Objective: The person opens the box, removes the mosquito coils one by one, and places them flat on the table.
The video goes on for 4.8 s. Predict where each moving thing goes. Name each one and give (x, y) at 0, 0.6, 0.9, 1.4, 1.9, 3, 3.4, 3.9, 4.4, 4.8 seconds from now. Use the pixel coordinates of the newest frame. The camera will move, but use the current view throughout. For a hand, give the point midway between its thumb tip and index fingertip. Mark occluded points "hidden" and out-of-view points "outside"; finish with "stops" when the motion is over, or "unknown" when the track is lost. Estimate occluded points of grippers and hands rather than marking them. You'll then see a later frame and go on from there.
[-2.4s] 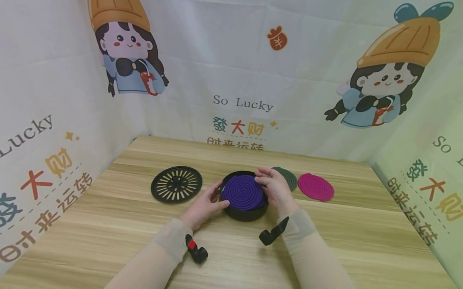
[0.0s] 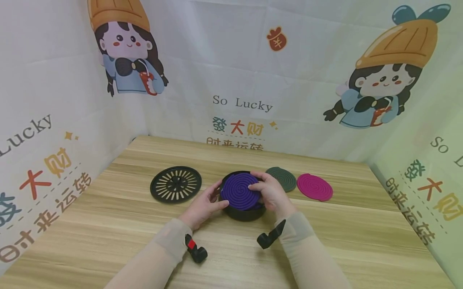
purple mosquito coil: (240, 192) (242, 190) (243, 187) (254, 181) (286, 177) (342, 189) (351, 193) stops
right hand: (243, 177) (246, 177) (247, 176) (258, 172) (287, 172) (338, 187) (347, 193) (350, 193) stops

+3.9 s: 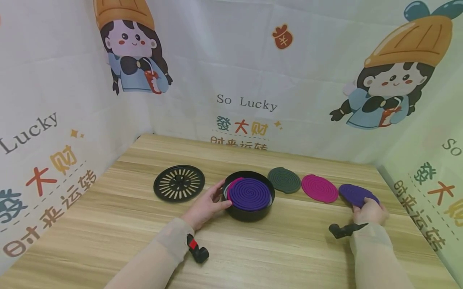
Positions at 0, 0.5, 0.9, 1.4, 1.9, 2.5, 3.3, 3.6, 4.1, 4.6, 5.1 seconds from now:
right hand: (356, 196) (358, 193) (358, 195) (359, 196) (362, 199) (342, 185) (278, 172) (265, 171) (255, 172) stops

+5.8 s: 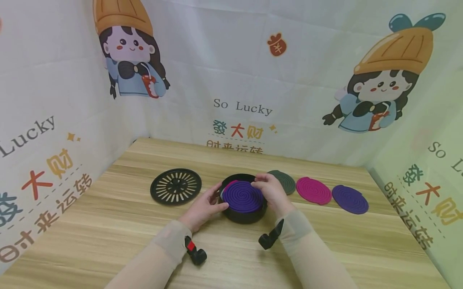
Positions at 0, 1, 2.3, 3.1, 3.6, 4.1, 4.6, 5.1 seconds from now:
purple mosquito coil: (242, 197) (242, 195) (242, 194) (242, 195) (244, 194) (251, 188) (274, 189) (291, 194)
right hand: (247, 177) (250, 175) (246, 179) (244, 181) (246, 181) (255, 177) (275, 179) (291, 185)

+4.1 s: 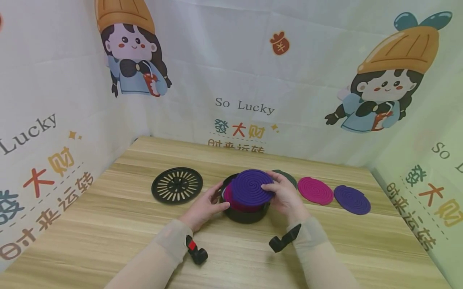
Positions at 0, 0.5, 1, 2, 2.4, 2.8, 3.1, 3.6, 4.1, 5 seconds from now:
purple mosquito coil: (252, 188) (276, 188) (293, 194) (291, 209) stops
right hand: (256, 177) (276, 179) (293, 185) (290, 198) (291, 201) (291, 201) (294, 199) (295, 198) (296, 198) (276, 175)

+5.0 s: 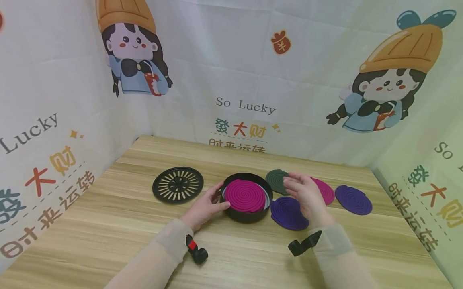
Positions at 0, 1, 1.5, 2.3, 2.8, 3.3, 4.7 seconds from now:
right hand: (277, 175) (247, 174) unknown

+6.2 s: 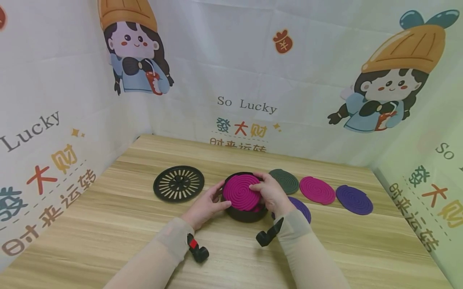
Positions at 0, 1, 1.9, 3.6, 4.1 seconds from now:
pink mosquito coil: (242, 193) (247, 189) (295, 188) (335, 222) (336, 222)
right hand: (244, 177) (249, 175) (292, 179) (330, 208) (329, 209)

